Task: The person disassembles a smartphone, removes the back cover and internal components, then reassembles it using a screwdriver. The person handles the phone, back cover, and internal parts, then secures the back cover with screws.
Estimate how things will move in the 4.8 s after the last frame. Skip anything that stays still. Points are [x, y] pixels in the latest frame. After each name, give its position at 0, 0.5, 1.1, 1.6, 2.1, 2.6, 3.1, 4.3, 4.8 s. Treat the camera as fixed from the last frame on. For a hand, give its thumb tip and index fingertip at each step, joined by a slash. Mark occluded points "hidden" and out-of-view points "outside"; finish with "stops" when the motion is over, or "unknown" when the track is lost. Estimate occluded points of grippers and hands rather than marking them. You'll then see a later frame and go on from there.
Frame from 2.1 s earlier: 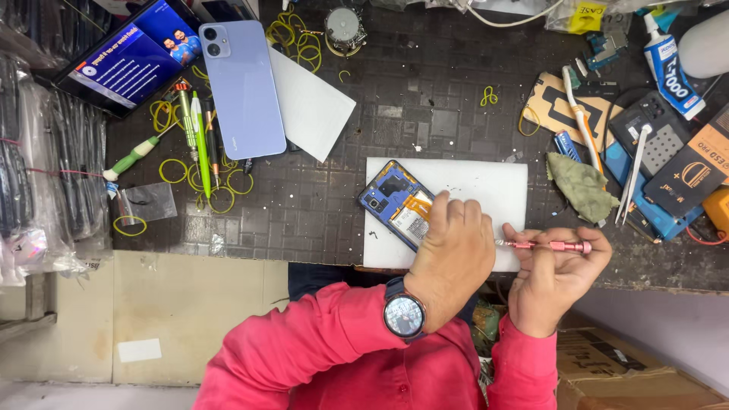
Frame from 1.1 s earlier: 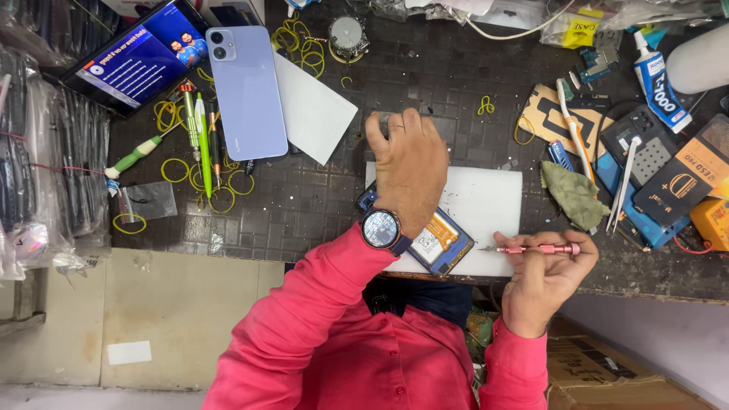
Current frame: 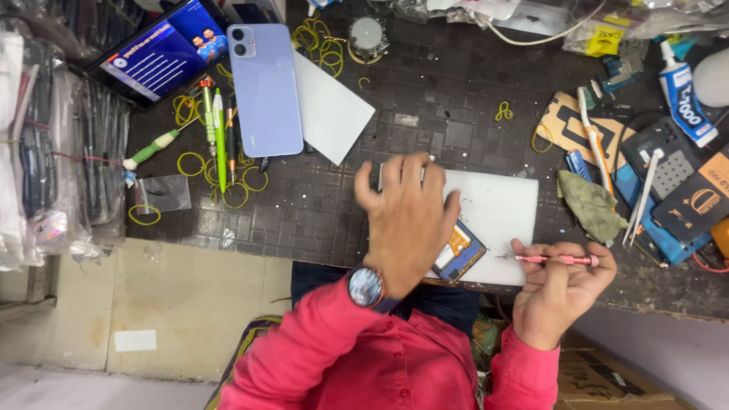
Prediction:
pink metal precision screwdriver tool: [552, 260] [554, 261] [559, 276] [564, 284] [532, 270] [503, 257] [504, 261] [557, 244] [557, 243]
left hand: [457, 192]/[438, 178] [418, 277]/[409, 271] [420, 273]/[405, 265] [419, 270]/[404, 266] [419, 271]/[403, 269] [415, 271]/[400, 268] [415, 274]/[400, 268] [490, 286]/[496, 235] [463, 277]/[461, 217]
right hand: [554, 252]/[588, 246] [557, 253]/[591, 249] [556, 273]/[595, 273] [566, 277]/[579, 267] [431, 293]/[472, 241] [459, 283]/[490, 229] [459, 286]/[487, 232] [547, 254]/[551, 212] [544, 233]/[562, 228]

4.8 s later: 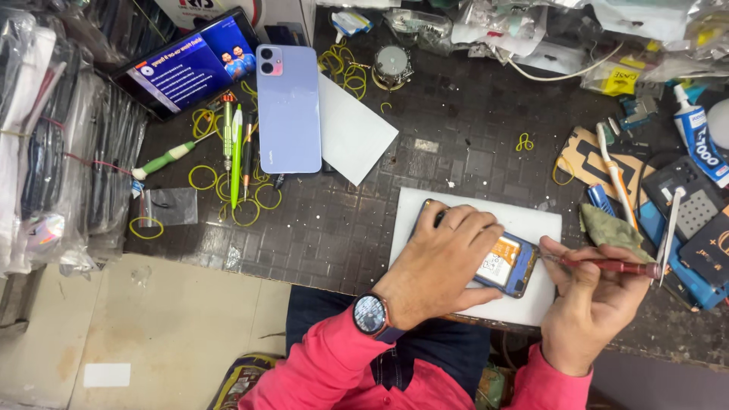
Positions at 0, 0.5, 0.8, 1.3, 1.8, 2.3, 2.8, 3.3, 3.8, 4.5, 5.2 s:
pink metal precision screwdriver tool: [601, 264] [604, 258] [605, 256] [604, 254] [603, 254] [604, 253] [604, 253] [603, 254] [603, 259] [600, 274] [600, 296]
left hand: [498, 297]/[497, 230] [490, 287]/[472, 210] [491, 287]/[473, 212] [490, 285]/[470, 208] [486, 285]/[472, 207] [489, 292]/[469, 215] [489, 296]/[470, 221] [489, 295]/[470, 222] [489, 296]/[471, 225] stops
right hand: [587, 252]/[606, 248] [591, 250]/[602, 245] [590, 249]/[600, 244] [589, 247]/[596, 244] [588, 250]/[594, 243] [587, 247]/[594, 242] [588, 247]/[594, 242] [587, 247]/[593, 242] [582, 253]/[594, 247] [579, 268]/[649, 279] [585, 287]/[669, 308]

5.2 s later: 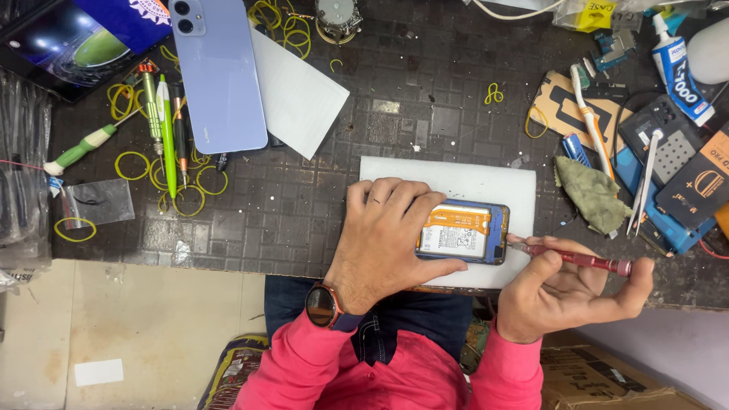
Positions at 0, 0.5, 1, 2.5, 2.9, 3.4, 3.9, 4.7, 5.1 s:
pink metal precision screwdriver tool: [572, 257] [572, 258] [551, 258] [562, 252] [561, 249] [572, 241] [565, 244] [579, 241] [571, 271]
right hand: [557, 250]/[641, 266] [560, 246]/[640, 268] [533, 251]/[601, 267] [538, 250]/[615, 260] [539, 252]/[616, 246] [550, 237]/[632, 248] [541, 239]/[615, 251] [552, 243]/[653, 253] [547, 264]/[644, 278]

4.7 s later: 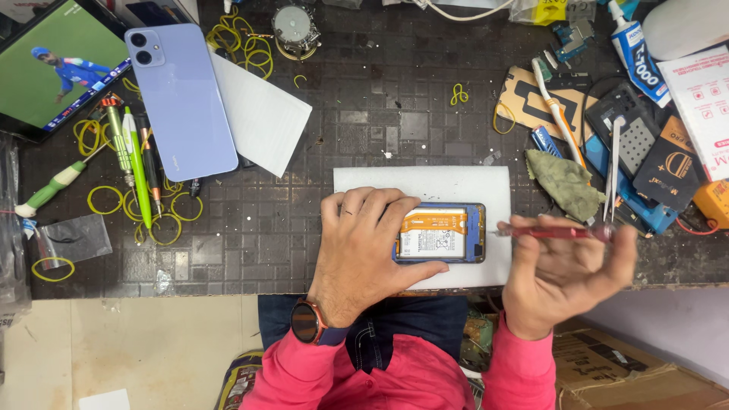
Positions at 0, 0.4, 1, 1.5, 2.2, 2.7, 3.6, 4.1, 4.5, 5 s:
blue smartphone with back cover removed: [421, 232] [421, 233] [421, 233] [419, 232] [420, 234] [416, 235] [405, 233] [409, 234] [416, 237] [416, 237]
pink metal precision screwdriver tool: [552, 231] [549, 261] [535, 274] [528, 283] [542, 266] [505, 236] [416, 225] [447, 215] [439, 202] [440, 215]
left hand: [442, 269]/[413, 201] [442, 269]/[411, 201] [441, 270]/[411, 201] [440, 269]/[409, 200] [442, 271]/[410, 202] [425, 263]/[403, 192] [325, 236]/[338, 208] [327, 238]/[340, 212] [332, 240]/[343, 213] [323, 243]/[326, 207]
right hand: [528, 235]/[623, 236] [525, 257]/[619, 262] [505, 266]/[582, 280] [512, 270]/[570, 282] [521, 263]/[600, 254] [490, 238]/[574, 218] [401, 227]/[452, 212] [431, 269]/[444, 205] [432, 274]/[436, 197] [435, 250]/[436, 215]

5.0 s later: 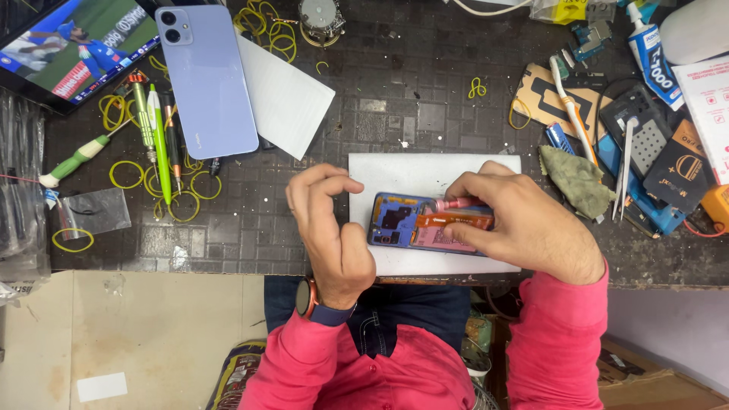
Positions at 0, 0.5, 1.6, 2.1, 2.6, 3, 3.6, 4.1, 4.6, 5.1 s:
blue smartphone with back cover removed: [434, 224] [446, 129] [406, 59] [463, 51] [426, 100] [392, 154] [428, 220] [435, 219] [415, 186] [428, 192]
pink metal precision screwdriver tool: [458, 204] [487, 112] [454, 95] [522, 56] [491, 109] [509, 122] [498, 131] [499, 141] stops
left hand: [347, 222]/[352, 188] [360, 220]/[372, 194] [432, 254]/[440, 247] [427, 244]/[433, 247] [419, 129]/[415, 114] [370, 153]/[395, 154] [409, 199]/[432, 210] [329, 152]/[429, 174] [426, 185]/[425, 160] [444, 194]/[434, 171]
right hand: [452, 237]/[454, 203] [466, 145]/[479, 119] [443, 88]/[458, 88] [474, 64]/[491, 69] [454, 119]/[461, 121] [517, 141]/[519, 116] [479, 206]/[495, 158] [485, 223]/[516, 213] [443, 251]/[439, 233] [450, 258]/[446, 248]

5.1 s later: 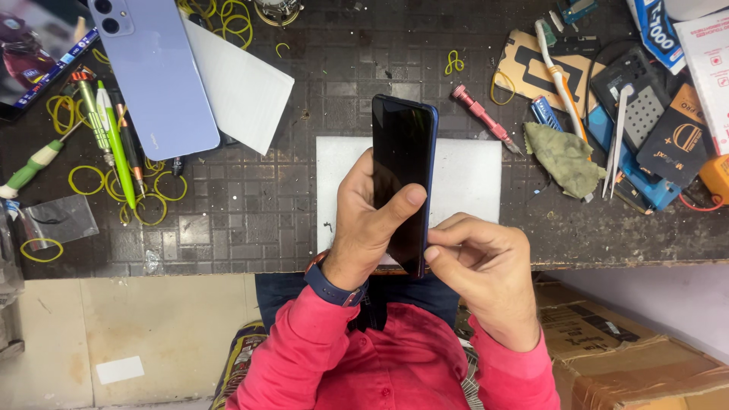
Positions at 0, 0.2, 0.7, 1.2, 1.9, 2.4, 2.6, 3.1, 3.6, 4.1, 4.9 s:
blue smartphone with back cover removed: [403, 184] [405, 185] [406, 187] [398, 182] [418, 177] [410, 171] [415, 166] [421, 168] [413, 167] [378, 176] [390, 177]
small blue SIM tray: hidden hidden hidden hidden hidden hidden hidden [457, 217] [471, 209] [437, 124] [417, 99]
left hand: [419, 190]/[411, 159] [421, 192]/[414, 162] [425, 196]/[413, 165] [421, 191]/[404, 162] [448, 199]/[410, 165] [440, 185]/[407, 159] [439, 177]/[408, 157] [441, 174]/[410, 160] [431, 173]/[410, 157] [373, 160]/[389, 174] [418, 189]/[410, 160]
right hand: [431, 253]/[427, 243] [433, 254]/[430, 244] [434, 260]/[431, 249] [432, 250]/[430, 242] [452, 232]/[458, 219] [451, 226]/[452, 218] [453, 217]/[451, 212] [467, 215]/[464, 213] [491, 206]/[490, 205] [457, 119]/[456, 121] [432, 241]/[427, 232]

